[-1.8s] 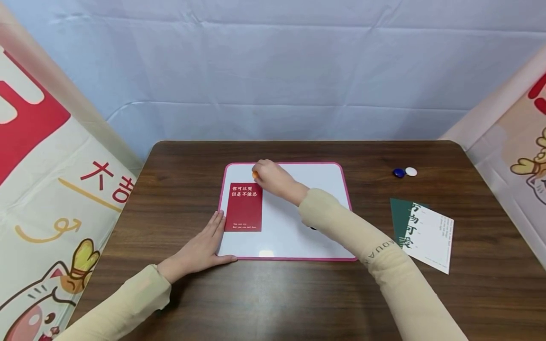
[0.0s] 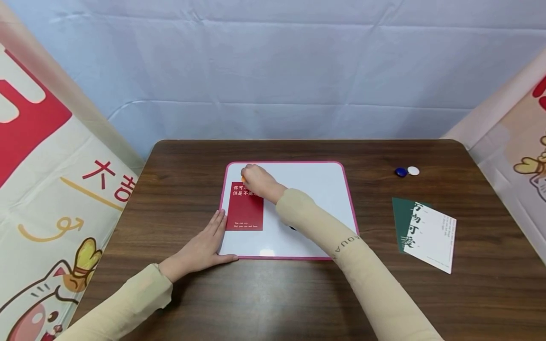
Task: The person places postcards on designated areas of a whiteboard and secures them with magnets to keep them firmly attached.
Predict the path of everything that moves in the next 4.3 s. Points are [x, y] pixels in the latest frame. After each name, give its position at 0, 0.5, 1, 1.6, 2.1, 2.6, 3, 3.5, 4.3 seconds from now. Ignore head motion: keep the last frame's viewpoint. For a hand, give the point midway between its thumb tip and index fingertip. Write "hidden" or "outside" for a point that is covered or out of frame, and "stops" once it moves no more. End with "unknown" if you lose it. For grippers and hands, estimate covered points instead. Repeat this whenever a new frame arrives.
right hand: [250, 179] [249, 181] [250, 182] [258, 182] [265, 189] [275, 191] [286, 193] [298, 192] [319, 187]

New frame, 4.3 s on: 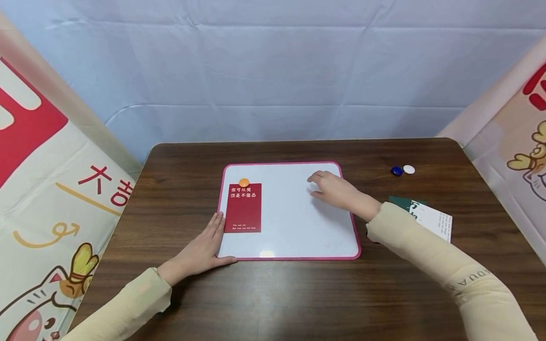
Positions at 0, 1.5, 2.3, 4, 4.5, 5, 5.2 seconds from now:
white postcard with green calligraphy: [432, 222] [432, 222] [432, 222] [432, 222] [432, 222] [436, 241] [438, 248]
right hand: [316, 188] [354, 187] [386, 191] [445, 218] [450, 227] unknown

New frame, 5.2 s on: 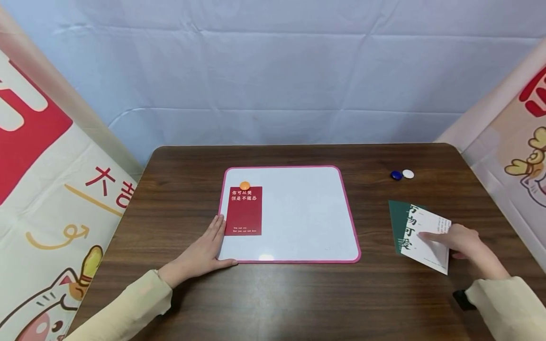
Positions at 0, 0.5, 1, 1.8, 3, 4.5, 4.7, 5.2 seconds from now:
white postcard with green calligraphy: [426, 239] [427, 239] [426, 239] [428, 238] [421, 225] [385, 205] [376, 202] [358, 199]
right hand: [442, 234] [440, 237] [437, 237] [441, 237] [448, 222] [406, 197] [400, 195] [386, 193]

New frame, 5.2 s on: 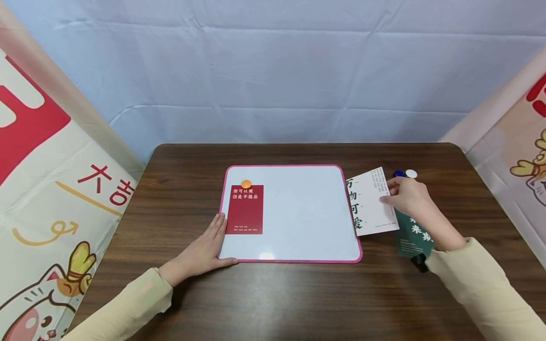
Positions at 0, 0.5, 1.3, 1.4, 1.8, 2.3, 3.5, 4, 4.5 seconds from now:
white postcard with green calligraphy: [371, 202] [357, 201] [336, 202] [333, 203] [324, 204] [311, 202] [292, 204] [289, 204] [289, 207]
right hand: [390, 193] [376, 191] [357, 194] [354, 194] [344, 195] [332, 194] [311, 194] [307, 196] [308, 200]

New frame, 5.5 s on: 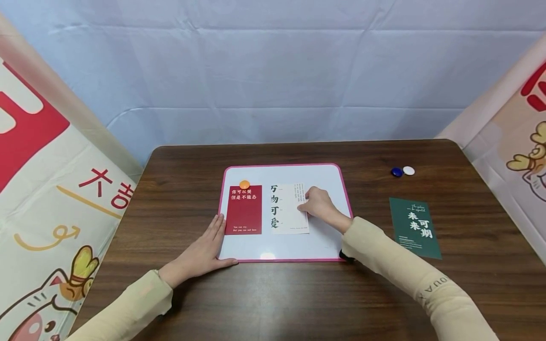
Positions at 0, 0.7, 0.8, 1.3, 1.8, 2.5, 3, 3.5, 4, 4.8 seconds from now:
right hand: [309, 204] [309, 205] [308, 205] [307, 207] [307, 206] [324, 194] [339, 186] [351, 185] [359, 179] [375, 173]

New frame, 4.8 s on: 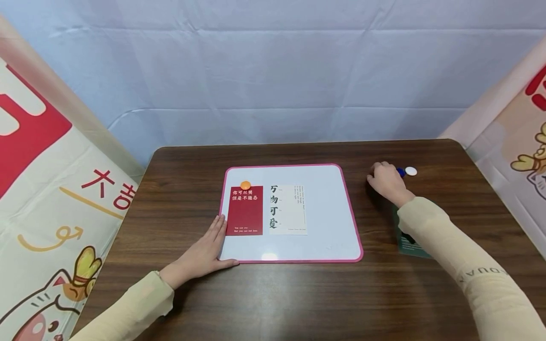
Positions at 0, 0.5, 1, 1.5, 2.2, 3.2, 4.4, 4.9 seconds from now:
blue round magnet: [401, 171] hidden hidden hidden [387, 173] [373, 171] [355, 169] [346, 170]
right hand: [377, 174] [388, 172] [395, 172] [401, 172] [396, 173] [380, 171] [360, 170] [351, 171]

